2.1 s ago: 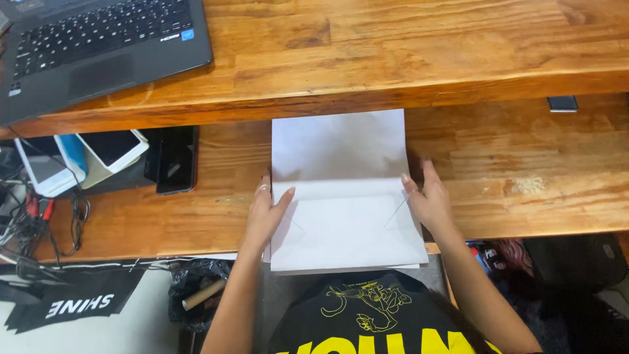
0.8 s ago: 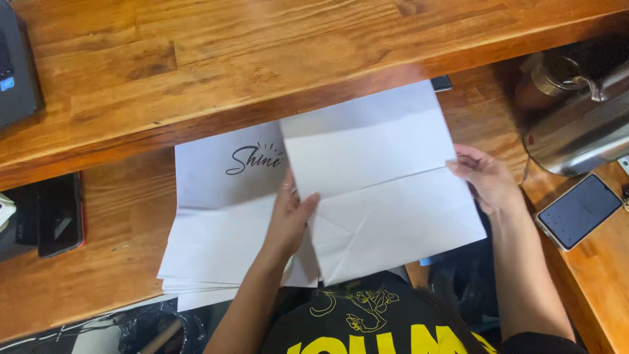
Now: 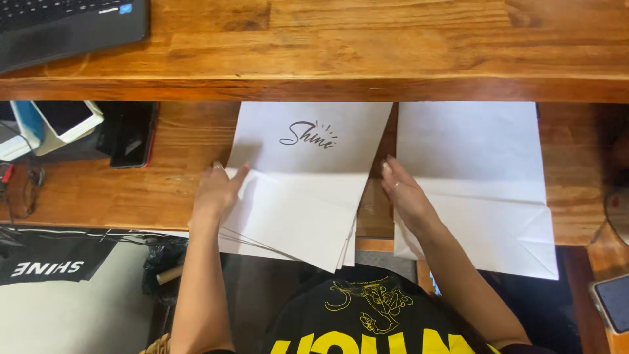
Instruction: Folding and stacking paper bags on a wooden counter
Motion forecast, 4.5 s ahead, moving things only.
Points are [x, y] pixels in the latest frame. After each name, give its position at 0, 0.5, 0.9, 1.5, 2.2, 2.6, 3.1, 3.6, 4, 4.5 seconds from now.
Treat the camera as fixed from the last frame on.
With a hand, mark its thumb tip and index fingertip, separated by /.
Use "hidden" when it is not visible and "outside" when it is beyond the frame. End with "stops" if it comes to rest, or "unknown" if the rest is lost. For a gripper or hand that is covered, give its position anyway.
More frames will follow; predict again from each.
white paper bag with gray Shine logo: [303, 177] [280, 179] [290, 184] [472, 189] [463, 183] [457, 186] [457, 186] [457, 186] hidden hidden
white paper bag with gray Shine logo: hidden hidden hidden [279, 175] [279, 175] [279, 175] [266, 177] [306, 182] [451, 194] [468, 183]
left hand: [249, 164]/[219, 165] [237, 201]/[218, 193] [227, 199]/[239, 173] [408, 212]/[399, 180] [433, 223]/[403, 186] [363, 215]/[350, 172] [213, 186]/[197, 181] [225, 184]/[232, 166] [370, 206]/[366, 178] [397, 203]/[386, 174]
right hand: [387, 169]/[390, 159] [355, 154]/[372, 142] [364, 172]/[380, 162] [523, 202]/[535, 181] [517, 186]/[526, 165] [495, 188]/[520, 171] [334, 192]/[357, 183] [366, 195]/[375, 172] [520, 204]/[517, 193] [522, 196]/[535, 187]

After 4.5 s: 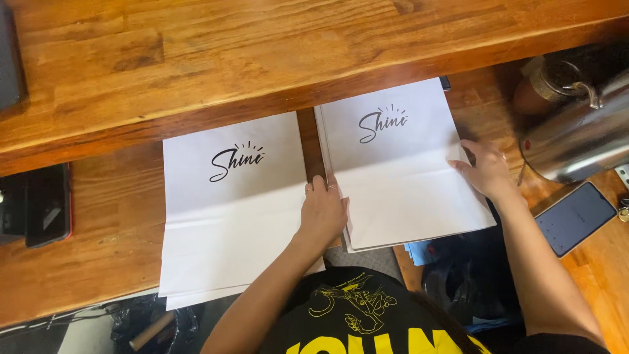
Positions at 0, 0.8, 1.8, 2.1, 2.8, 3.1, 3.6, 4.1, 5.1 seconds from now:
white paper bag with gray Shine logo: [403, 164] [373, 178] stops
white paper bag with black Shine logo: [238, 202] [230, 212] [363, 174] [402, 166] [356, 187] stops
white paper bag with black Shine logo: hidden hidden [233, 210] [233, 210] [233, 210] [238, 205] [291, 195] [395, 165] [393, 164]
left hand: [347, 200]/[329, 175] [182, 233]/[137, 217] [295, 200]/[299, 170] [334, 194]/[333, 182] [171, 202]/[113, 191] [182, 214]/[144, 204] [209, 199]/[206, 177] [326, 170]/[321, 153] [366, 192]/[336, 167]
right hand: [452, 163]/[460, 151] [278, 187]/[305, 164] [431, 144]/[428, 123] [459, 147]/[465, 129] [305, 175]/[321, 150] [284, 165]/[304, 150] [337, 136]/[343, 112] [451, 125]/[455, 111] [459, 159]/[466, 147]

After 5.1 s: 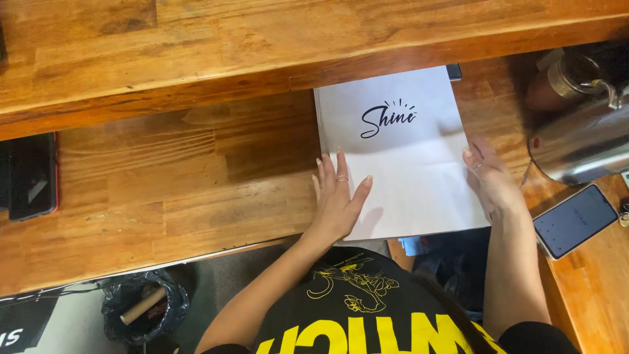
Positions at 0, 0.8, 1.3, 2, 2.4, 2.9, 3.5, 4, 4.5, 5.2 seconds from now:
white paper bag with gray Shine logo: hidden hidden hidden hidden hidden hidden [386, 165] [386, 165] [386, 165] [410, 160]
white paper bag with black Shine logo: [361, 173] [361, 173] [361, 173] [361, 173] [430, 150] [371, 170] [207, 189] [225, 188] [235, 186] [235, 186]
white paper bag with black Shine logo: [398, 152] [271, 176] [212, 184] [211, 187] [211, 187] [211, 187] hidden hidden hidden hidden
left hand: [368, 179]/[337, 151] [198, 214]/[171, 178] [167, 223]/[134, 192] [276, 200]/[297, 184] [377, 191]/[358, 188] [314, 183]/[303, 153] [150, 206]/[126, 184] [141, 178]/[159, 177] [286, 198]/[266, 158] [350, 161]/[326, 134]
right hand: [467, 151]/[474, 139] [347, 177]/[362, 139] [244, 206]/[258, 169] [396, 157]/[421, 130] [495, 148]/[524, 155] [461, 200]/[460, 189] [272, 218]/[286, 197] [281, 184]/[301, 168] [416, 127]/[434, 119] [470, 139]/[482, 127]

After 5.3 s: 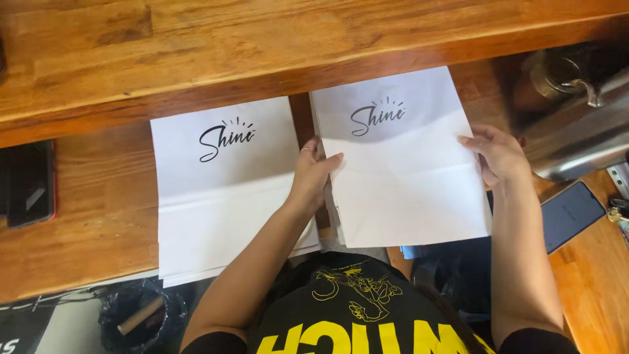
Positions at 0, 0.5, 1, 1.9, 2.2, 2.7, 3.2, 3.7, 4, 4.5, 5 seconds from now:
white paper bag, plain side with folded base: hidden hidden hidden hidden hidden [372, 164] [372, 164] [372, 164] [384, 161] [412, 157] [243, 187]
white paper bag with gray Shine logo: hidden [387, 156] [387, 156] [391, 161] [402, 159] [301, 176] [223, 189] stops
white paper bag with gray Shine logo: [401, 159] [261, 173] [227, 183] [231, 187] [231, 187] [231, 187] hidden hidden hidden hidden hidden
left hand: [340, 154]/[320, 137] [196, 175]/[169, 146] [145, 169]/[141, 172] [355, 174]/[327, 137] [359, 159]/[329, 130] [219, 175]/[191, 145] [152, 188]/[123, 174] [213, 172]/[180, 137] [336, 154]/[309, 124] [336, 140]/[332, 113] [170, 174]/[159, 154]
right hand: [460, 140]/[462, 129] [328, 145]/[331, 124] [284, 148]/[302, 144] [451, 145]/[460, 139] [467, 140]/[466, 128] [368, 154]/[372, 125] [288, 163]/[303, 143] [407, 121]/[417, 111] [470, 140]/[477, 139] [473, 143]/[474, 134] [304, 160]/[309, 143]

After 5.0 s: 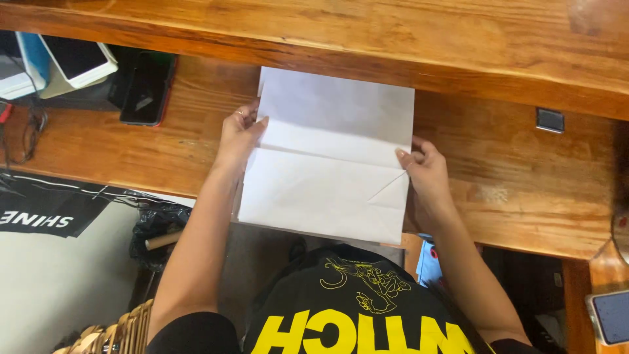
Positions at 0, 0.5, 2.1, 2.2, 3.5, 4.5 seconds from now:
white paper bag, plain side with folded base: [329, 157] [323, 163] [325, 161] [325, 160] [400, 192] [508, 171]
left hand: [272, 121]/[268, 101] [273, 68]/[273, 64] [257, 99]/[256, 88] [265, 99]/[258, 85] [320, 203]/[311, 156] [340, 151]/[320, 143]
right hand: [397, 153]/[406, 139] [409, 113]/[411, 96] [413, 133]/[410, 111] [427, 121]/[417, 98] [473, 219]/[478, 191] [423, 184]/[444, 155]

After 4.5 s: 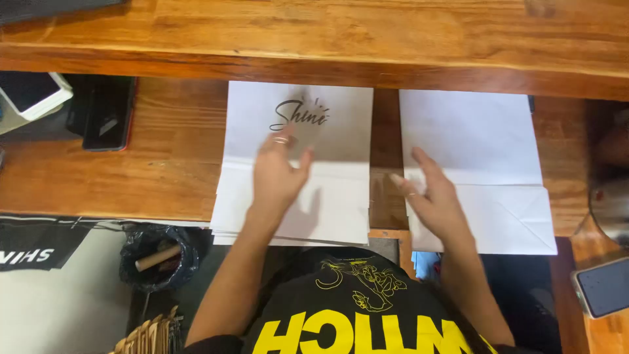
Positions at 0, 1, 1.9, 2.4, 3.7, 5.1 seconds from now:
white paper bag with gray Shine logo: [295, 162] [361, 173] [469, 170] [470, 173] [470, 173] hidden
white paper bag with gray Shine logo: hidden [243, 149] [243, 149] [290, 160] [400, 188] [473, 180]
white paper bag with black Shine logo: hidden hidden hidden hidden [262, 160] [294, 165]
left hand: [314, 153]/[293, 148] [272, 174]/[263, 141] [422, 181]/[403, 150] [256, 191]/[222, 163] [322, 203]/[327, 187] [251, 160]/[222, 149]
right hand: [401, 178]/[420, 146] [428, 151]/[437, 130] [518, 166]/[538, 154] [341, 180]/[369, 156] [481, 181]/[482, 162] [329, 170]/[363, 149]

